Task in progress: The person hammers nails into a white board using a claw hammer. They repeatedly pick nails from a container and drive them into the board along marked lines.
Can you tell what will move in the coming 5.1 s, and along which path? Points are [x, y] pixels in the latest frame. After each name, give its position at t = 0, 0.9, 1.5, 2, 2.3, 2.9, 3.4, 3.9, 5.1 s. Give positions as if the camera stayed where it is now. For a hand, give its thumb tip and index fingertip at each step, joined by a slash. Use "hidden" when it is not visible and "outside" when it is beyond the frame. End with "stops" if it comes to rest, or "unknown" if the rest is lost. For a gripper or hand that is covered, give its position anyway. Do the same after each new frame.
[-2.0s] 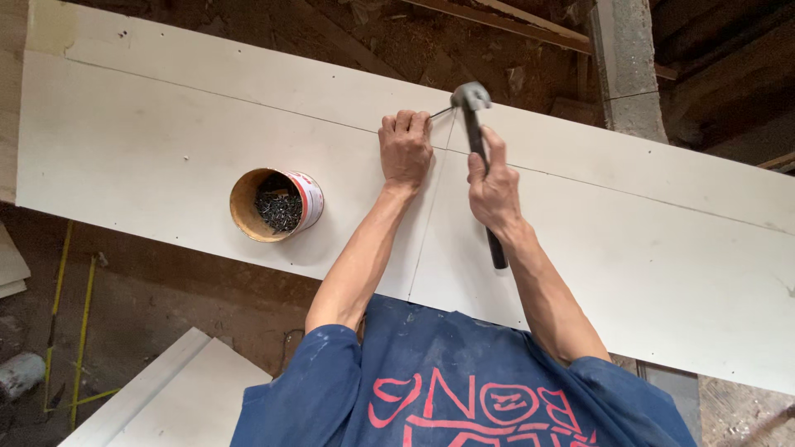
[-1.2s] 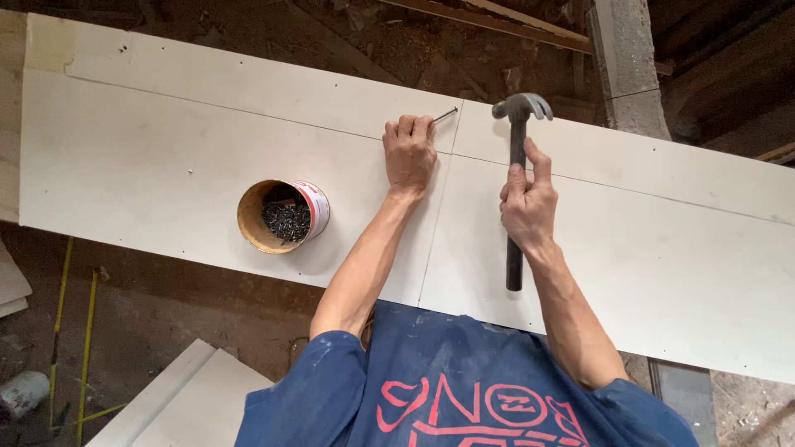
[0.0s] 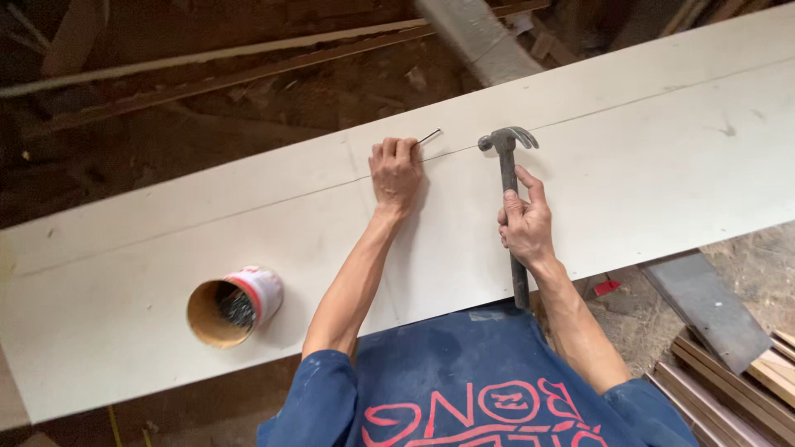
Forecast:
claw hammer with black handle: [511, 199] [554, 133] [590, 133] [617, 109] [570, 136] [592, 137] [570, 156] [674, 172] [701, 106]
long dark nail: [429, 137] [497, 96] [501, 93] [500, 97] [501, 99] [501, 98] [508, 99] [613, 83] [641, 59]
left hand: [419, 145]/[414, 144] [486, 103]/[483, 100] [488, 104]/[484, 101] [486, 103]/[483, 101] [485, 109]/[484, 106] [488, 105]/[484, 104] [492, 108]/[491, 104] [596, 87]/[595, 84] [624, 71]/[626, 64]
right hand: [507, 195]/[514, 170] [554, 126]/[554, 104] [589, 131]/[593, 111] [611, 128]/[621, 99] [567, 123]/[573, 103] [592, 138]/[597, 114] [566, 154]/[573, 133] [673, 164]/[679, 145] [717, 94]/[731, 71]

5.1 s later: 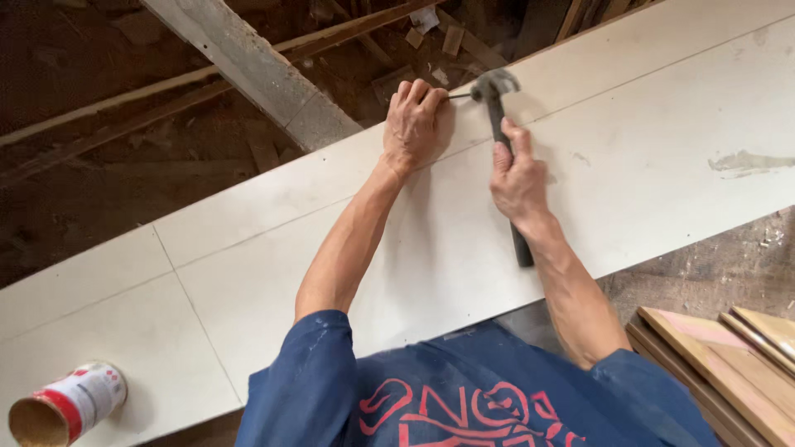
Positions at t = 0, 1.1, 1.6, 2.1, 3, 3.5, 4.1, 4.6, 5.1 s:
claw hammer with black handle: [504, 154] [507, 180] [513, 265] [497, 347] [664, 267] [653, 249] [669, 230] [683, 120] [668, 67]
long dark nail: [458, 96] [461, 95] [460, 176] [463, 254] [597, 185] [581, 175] [570, 127] [557, 50] [555, 56]
left hand: [444, 110]/[444, 102] [438, 106]/[443, 96] [444, 183]/[442, 178] [445, 259]/[444, 254] [580, 194]/[575, 189] [575, 178]/[561, 177] [560, 134]/[552, 135] [546, 61]/[541, 64] [544, 70]/[539, 70]
right hand: [518, 140]/[527, 115] [505, 173]/[514, 152] [512, 255]/[522, 234] [494, 334]/[509, 314] [660, 261]/[665, 236] [646, 244]/[646, 220] [661, 228]/[657, 201] [676, 119]/[671, 92] [669, 64]/[658, 39]

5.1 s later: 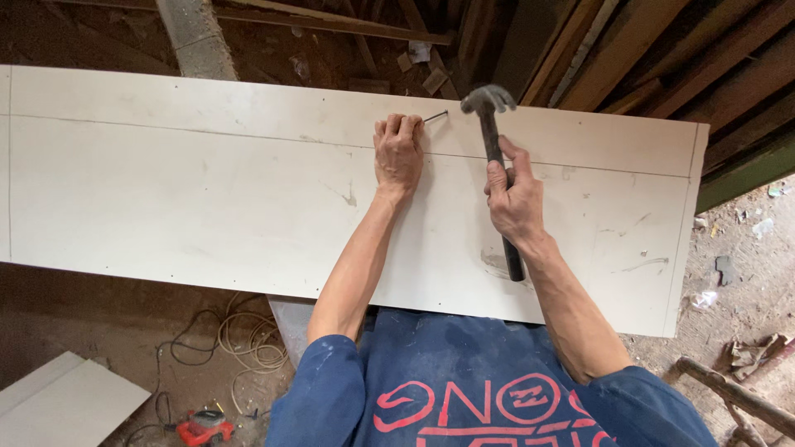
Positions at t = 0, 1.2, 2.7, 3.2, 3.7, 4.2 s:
claw hammer with black handle: [497, 168] [564, 218] [625, 207] [632, 204] [610, 241] [592, 215]
long dark nail: [435, 117] [512, 132] [556, 131] [554, 139] [545, 133] [551, 131]
left hand: [421, 124]/[419, 123] [494, 137]/[495, 132] [536, 134]/[537, 131] [534, 138]/[538, 134] [528, 133]/[525, 131] [532, 133]/[532, 129]
right hand: [493, 165]/[501, 141] [561, 215]/[574, 198] [624, 208]/[636, 193] [621, 205]/[635, 188] [611, 234]/[623, 216] [589, 211]/[601, 192]

